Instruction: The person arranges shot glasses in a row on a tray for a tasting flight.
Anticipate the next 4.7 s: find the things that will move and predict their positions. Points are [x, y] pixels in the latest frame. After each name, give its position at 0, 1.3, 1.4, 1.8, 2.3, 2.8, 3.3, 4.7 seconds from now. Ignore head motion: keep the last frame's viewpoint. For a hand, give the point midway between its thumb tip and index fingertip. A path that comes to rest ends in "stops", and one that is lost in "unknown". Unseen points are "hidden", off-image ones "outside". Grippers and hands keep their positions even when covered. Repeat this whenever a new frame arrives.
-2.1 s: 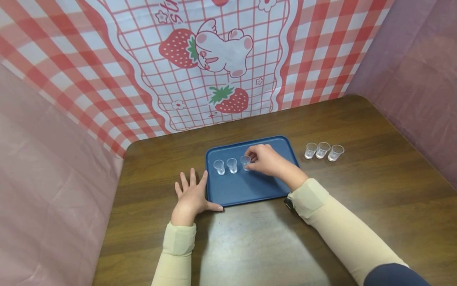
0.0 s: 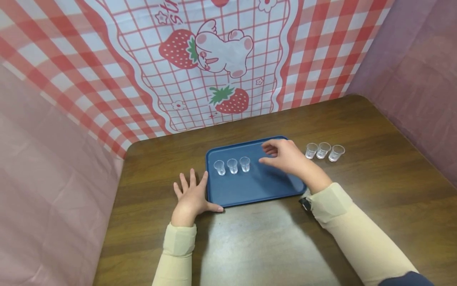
right hand: [264, 154] [295, 149] [298, 148] [307, 148] [319, 146] [331, 144] [339, 145] [338, 153]

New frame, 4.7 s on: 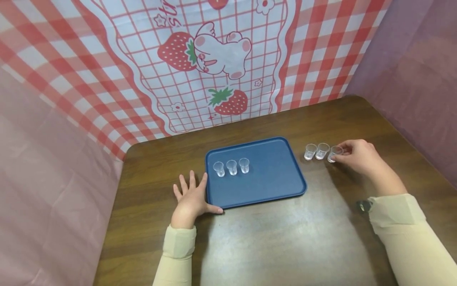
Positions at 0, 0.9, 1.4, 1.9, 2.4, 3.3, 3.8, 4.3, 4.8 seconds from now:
clear shot glass: [334, 154] [338, 147] [324, 147] [299, 151] [284, 153] [262, 162] [258, 164] stops
right hand: [337, 153] [337, 148] [324, 148] [300, 152] [285, 154] [264, 162] [260, 164] [259, 164] [263, 162]

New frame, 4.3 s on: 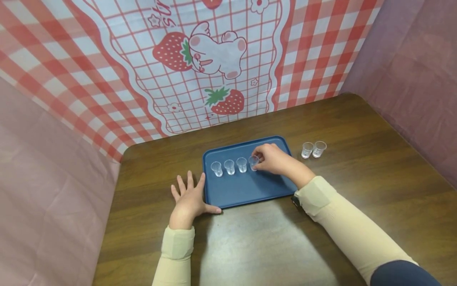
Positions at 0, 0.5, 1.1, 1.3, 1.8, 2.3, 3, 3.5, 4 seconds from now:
right hand: [256, 163] [261, 161] [270, 154] [275, 151] [287, 146] [299, 144] [316, 140] [323, 142] [321, 148]

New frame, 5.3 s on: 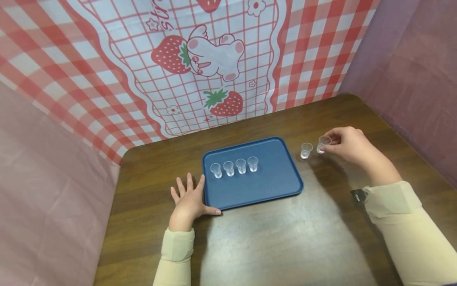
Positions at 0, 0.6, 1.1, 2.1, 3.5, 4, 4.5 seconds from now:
clear shot glass: [323, 145] [317, 142] [304, 142] [277, 152] [267, 159] stops
right hand: [324, 144] [318, 142] [307, 143] [280, 152] [269, 158] stops

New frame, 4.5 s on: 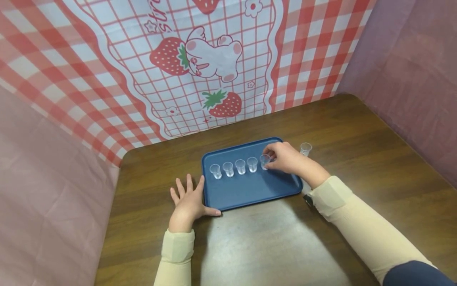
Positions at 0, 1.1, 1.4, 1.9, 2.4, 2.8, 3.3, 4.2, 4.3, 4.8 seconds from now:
clear shot glass: [305, 149] [305, 149] [305, 149] [305, 149] [305, 151] [305, 151] [304, 151] [289, 154] [286, 156] hidden
right hand: [268, 161] [302, 139] [308, 139] [310, 143] [308, 147] [309, 149] [309, 150] [293, 154] [290, 155] unknown

